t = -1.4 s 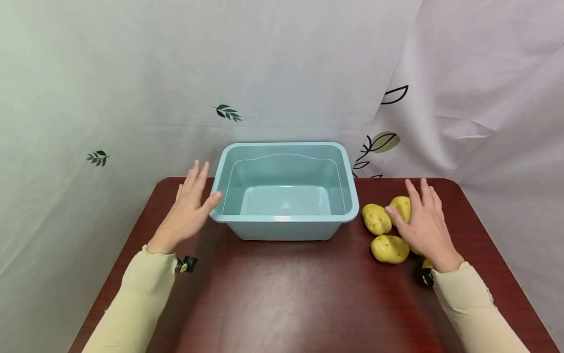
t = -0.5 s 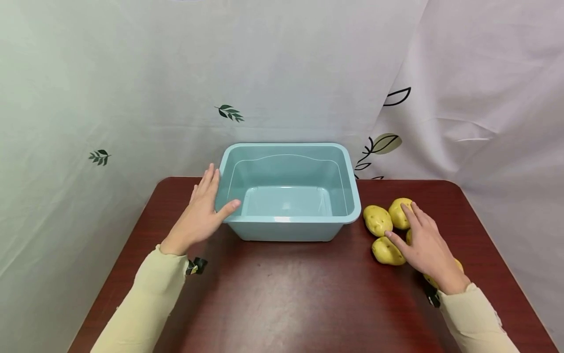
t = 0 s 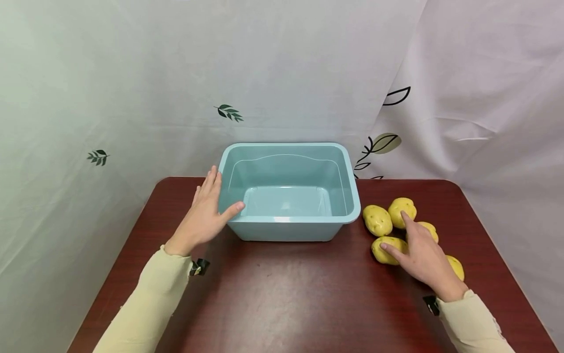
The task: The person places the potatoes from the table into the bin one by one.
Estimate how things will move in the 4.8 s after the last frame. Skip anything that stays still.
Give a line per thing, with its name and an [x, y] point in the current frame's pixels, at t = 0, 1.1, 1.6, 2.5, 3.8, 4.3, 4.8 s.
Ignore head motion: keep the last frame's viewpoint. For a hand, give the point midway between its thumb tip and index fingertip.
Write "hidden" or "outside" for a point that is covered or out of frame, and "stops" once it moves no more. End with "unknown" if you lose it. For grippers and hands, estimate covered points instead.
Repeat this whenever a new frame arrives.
yellow potato: [389, 250] [388, 250] [388, 251] [389, 244] [390, 223] [390, 214] [388, 207]
right hand: [392, 230] [390, 253] [390, 253] [390, 247] [392, 227] [392, 218] [390, 211]

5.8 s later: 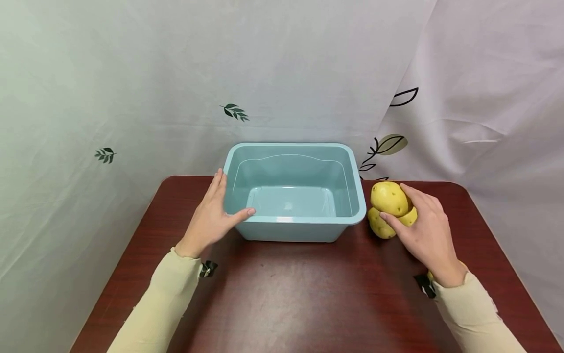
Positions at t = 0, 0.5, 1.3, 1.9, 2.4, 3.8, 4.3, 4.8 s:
yellow potato: [389, 198] [383, 193] [374, 187] [361, 185] [351, 185] [331, 188] [331, 191] [321, 212]
right hand: [392, 201] [384, 196] [373, 190] [360, 188] [350, 188] [328, 192] stops

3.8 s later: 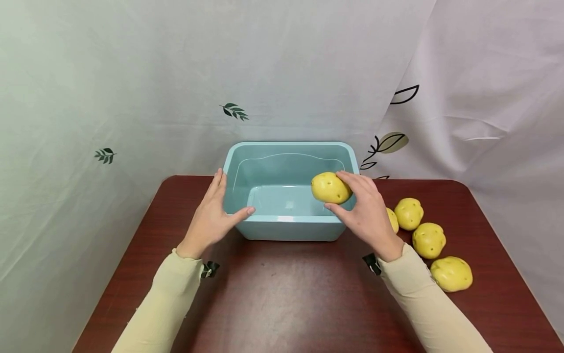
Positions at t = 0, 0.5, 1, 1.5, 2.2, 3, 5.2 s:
yellow potato: [331, 187] [331, 191] [320, 212] stops
right hand: [328, 191] [328, 193] [330, 193] [342, 193] [358, 193] [376, 198] [379, 219]

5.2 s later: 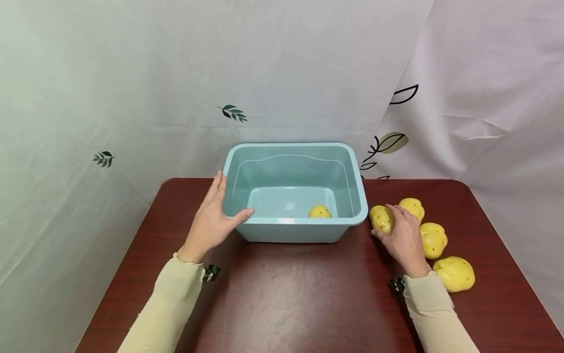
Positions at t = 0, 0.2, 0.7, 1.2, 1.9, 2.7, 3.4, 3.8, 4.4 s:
yellow potato: [382, 219] [381, 219] [380, 219] [380, 219] [380, 218] [381, 215] [382, 209] [384, 205] [388, 199]
right hand: [380, 220] [380, 221] [380, 223] [380, 222] [381, 220] [382, 216] [383, 210] [385, 207] [389, 201]

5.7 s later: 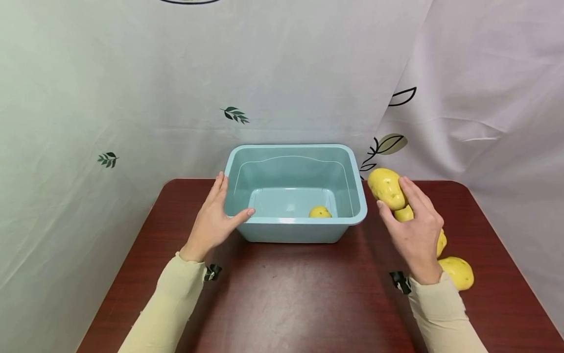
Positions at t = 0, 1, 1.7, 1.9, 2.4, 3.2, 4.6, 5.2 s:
yellow potato: [387, 188] [369, 186] [353, 186] [349, 187] [340, 187] [333, 190] [326, 205] [326, 205]
right hand: [390, 191] [370, 190] [354, 190] [350, 190] [340, 191] [331, 194] [372, 203] [391, 213]

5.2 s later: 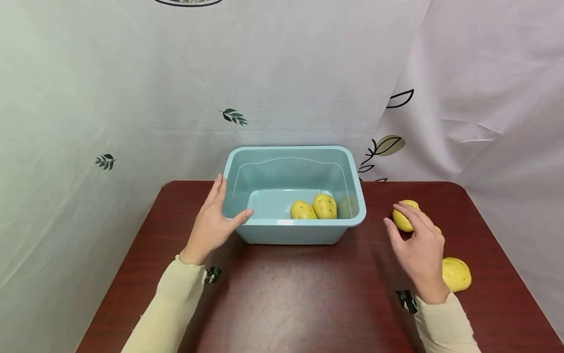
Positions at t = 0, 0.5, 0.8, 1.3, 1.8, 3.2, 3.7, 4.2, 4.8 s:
yellow potato: [455, 274] [455, 274] [455, 274] [455, 274] [455, 274] [441, 269] [443, 270] [448, 269] [454, 264]
right hand: [389, 214] [400, 228] [408, 236] [421, 245] [431, 254] [444, 266] [447, 268] [458, 271] [466, 265]

